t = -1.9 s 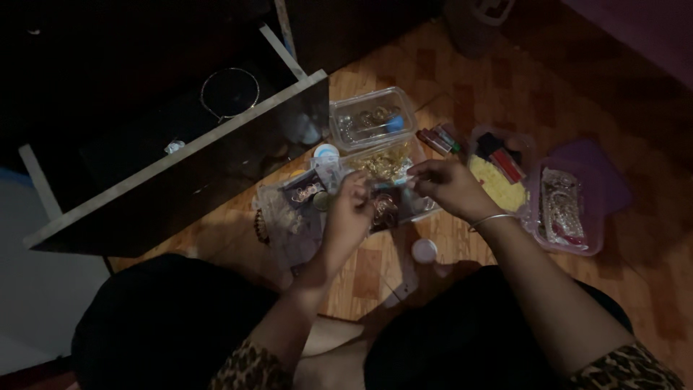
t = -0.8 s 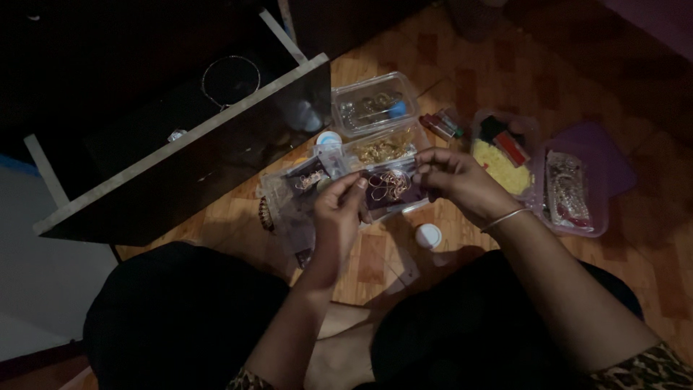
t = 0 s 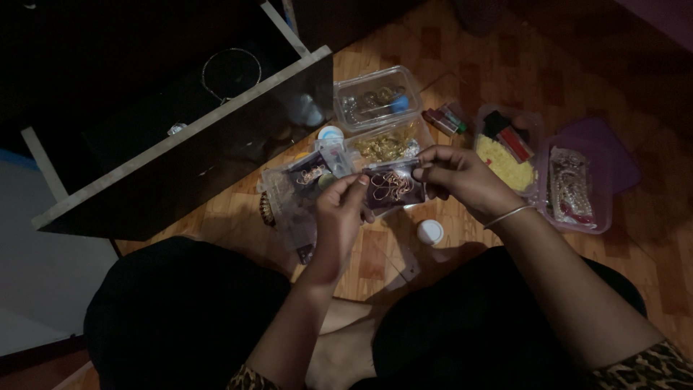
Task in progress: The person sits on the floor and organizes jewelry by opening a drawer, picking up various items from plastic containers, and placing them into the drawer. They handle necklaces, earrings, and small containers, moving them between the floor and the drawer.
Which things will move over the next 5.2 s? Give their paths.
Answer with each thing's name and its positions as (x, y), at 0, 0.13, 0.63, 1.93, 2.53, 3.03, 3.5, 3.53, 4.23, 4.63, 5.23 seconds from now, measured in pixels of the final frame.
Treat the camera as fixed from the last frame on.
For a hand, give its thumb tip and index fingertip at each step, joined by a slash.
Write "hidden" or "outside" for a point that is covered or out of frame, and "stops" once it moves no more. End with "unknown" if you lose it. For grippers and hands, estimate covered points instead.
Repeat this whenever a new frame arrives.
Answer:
dark packet of gold earrings: (393, 185) (394, 185) (394, 173) (387, 187) (394, 197) (393, 200) (389, 201) (389, 202) (295, 200) (311, 208) (281, 194)
left hand: (364, 178)/(372, 178) (364, 181)/(372, 182) (364, 185)/(369, 174) (360, 188)/(366, 187) (383, 194)/(387, 195) (381, 188)/(392, 192) (376, 188)/(387, 191) (376, 188)/(387, 191) (275, 205)/(285, 197) (295, 214)/(289, 202) (277, 207)/(263, 197)
right hand: (417, 174)/(415, 171) (417, 173)/(416, 171) (420, 177)/(415, 171) (415, 179)/(414, 180) (406, 194)/(401, 193) (416, 187)/(408, 197) (408, 190)/(400, 196) (408, 190)/(399, 194) (423, 170)/(411, 174) (422, 178)/(410, 180) (422, 184)/(410, 182)

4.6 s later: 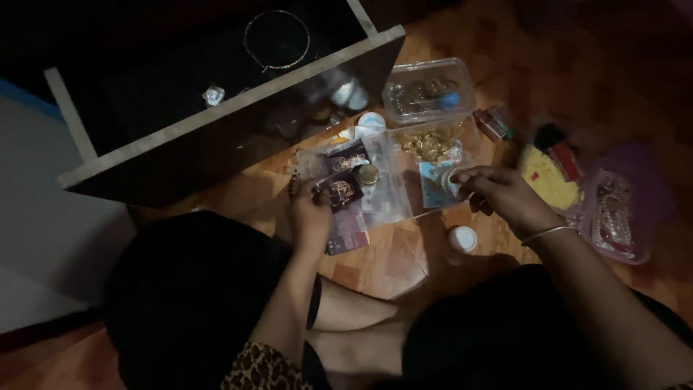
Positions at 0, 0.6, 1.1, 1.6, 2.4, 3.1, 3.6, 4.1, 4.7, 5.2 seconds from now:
dark packet of gold earrings: (340, 192) (315, 172) (320, 166) (327, 164) (337, 162) (340, 157) (332, 152) stops
left hand: (323, 195)/(318, 182) (310, 185)/(297, 173) (326, 190)/(307, 180) (350, 188)/(350, 162) (345, 190)/(336, 157) (343, 187)/(336, 155) (389, 187)/(392, 170) (426, 180)/(427, 173) (438, 182)/(434, 177) (465, 146)/(470, 149)
right hand: (471, 182)/(456, 181) (469, 187)/(453, 183) (468, 184)/(455, 179) (469, 186)/(456, 183) (466, 188)/(456, 188) (485, 172)/(473, 168) (532, 144)/(526, 139) (516, 168)/(515, 148) (506, 170)/(500, 153) (481, 187)/(467, 177)

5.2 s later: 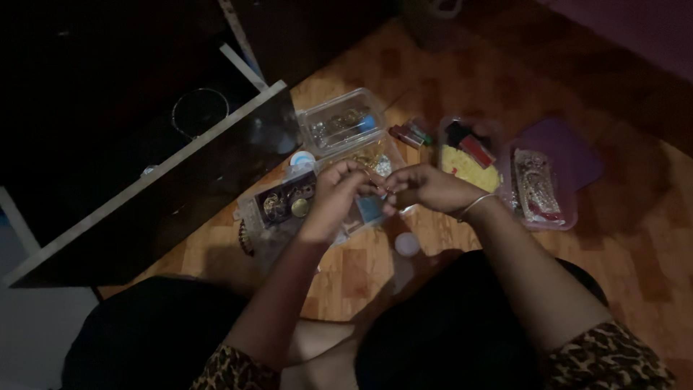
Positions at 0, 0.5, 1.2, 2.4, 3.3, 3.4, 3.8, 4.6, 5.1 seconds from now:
small glass jar: (301, 209) (301, 209) (301, 209) hidden hidden hidden hidden (385, 191) (369, 189)
gold jar lid: (301, 207) (301, 207) (301, 207) hidden hidden hidden hidden (349, 191) hidden
left hand: (365, 171)/(370, 172) (348, 183)/(365, 186) (349, 187)/(371, 186) (378, 229)/(366, 210) (372, 192)/(366, 185) (372, 187)/(360, 184) (382, 199)/(380, 187) (345, 167)/(365, 176) (378, 203)/(363, 172)
right hand: (391, 201)/(379, 196) (376, 198)/(369, 197) (373, 187)/(359, 199) (370, 200)/(362, 216) (376, 185)/(363, 199) (378, 182)/(368, 199) (377, 184)/(370, 199) (386, 171)/(375, 196) (405, 150)/(383, 170)

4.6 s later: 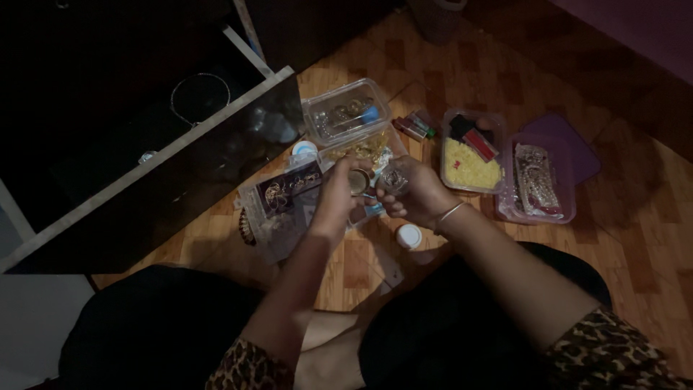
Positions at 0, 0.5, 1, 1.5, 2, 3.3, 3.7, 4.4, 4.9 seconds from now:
small glass jar: (392, 181) (377, 178) (379, 189) stops
left hand: (353, 156)/(371, 166) (386, 193)/(370, 161) (387, 205)/(373, 183) (379, 202)/(368, 184) (378, 199)/(363, 171) (381, 197)/(365, 168) (382, 201)/(369, 171) (364, 185)/(365, 168) (369, 183)/(367, 170)
right hand: (393, 161)/(382, 186) (413, 139)/(389, 160) (412, 130)/(384, 147) (399, 137)/(368, 154) (420, 127)/(388, 145) (387, 161)/(373, 172) (380, 171)/(372, 177) (386, 167)/(378, 169) (385, 172)/(371, 171)

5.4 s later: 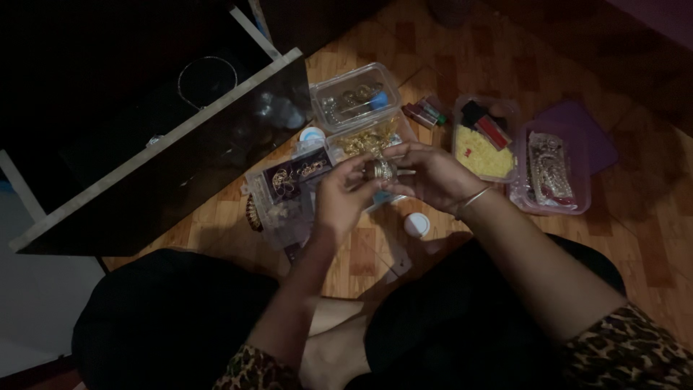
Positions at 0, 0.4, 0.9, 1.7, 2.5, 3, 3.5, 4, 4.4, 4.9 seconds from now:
small glass jar: (387, 170) (386, 169) (384, 175) (382, 177) (315, 201) (313, 208) (275, 218) (298, 254) (316, 283) (316, 283)
gold jar lid: (372, 170) (373, 171) (370, 175) (370, 176) (314, 198) (313, 205) (275, 215) (297, 252) (316, 284) (316, 284)
left hand: (379, 181)/(371, 152) (380, 182)/(370, 160) (382, 191)/(374, 161) (377, 187)/(369, 164) (332, 204)/(322, 191) (322, 216)/(314, 201) (290, 219)/(270, 207) (303, 198)/(282, 182) (313, 166)/(302, 144) (301, 153)/(287, 143)
right hand: (399, 159)/(386, 156) (399, 163)/(386, 156) (393, 160)/(384, 163) (384, 160)/(383, 191) (388, 165)/(398, 159) (400, 161)/(406, 154) (401, 163)/(407, 156) (403, 161)/(412, 152) (420, 156)/(414, 144) (415, 157)/(411, 143)

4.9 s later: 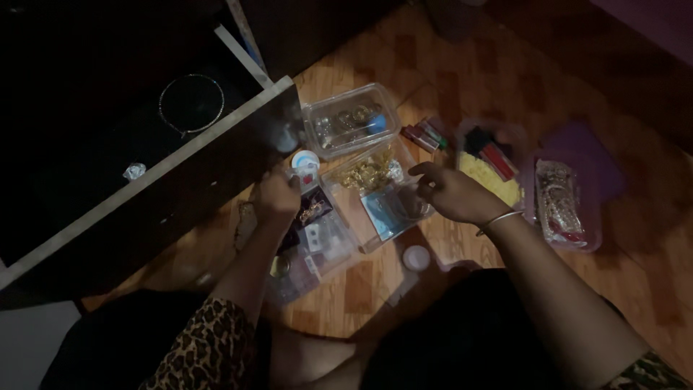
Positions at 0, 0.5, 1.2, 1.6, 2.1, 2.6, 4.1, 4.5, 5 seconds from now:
long clear case of silver earrings: (307, 182) (299, 182) (297, 173) (293, 169) (373, 215) (384, 220) (381, 214) (377, 211) (392, 183)
clear hinged box of gold jewelry: (379, 193) (372, 192) (373, 201) (380, 204) (404, 206) stops
left hand: (297, 178)/(282, 167) (303, 178)/(294, 173) (290, 155)/(290, 142) (292, 147)/(284, 122) (341, 159)/(338, 148) (348, 161)/(345, 150) (378, 181)/(322, 155) (391, 211)/(349, 177) (392, 227)/(378, 184)
right hand: (417, 191)/(413, 173) (401, 192)/(404, 182) (398, 203)/(398, 190) (397, 202)/(391, 191) (390, 188)/(368, 178) (398, 181)/(373, 179) (397, 179)/(379, 183) (396, 178)/(377, 180) (405, 177)/(384, 173)

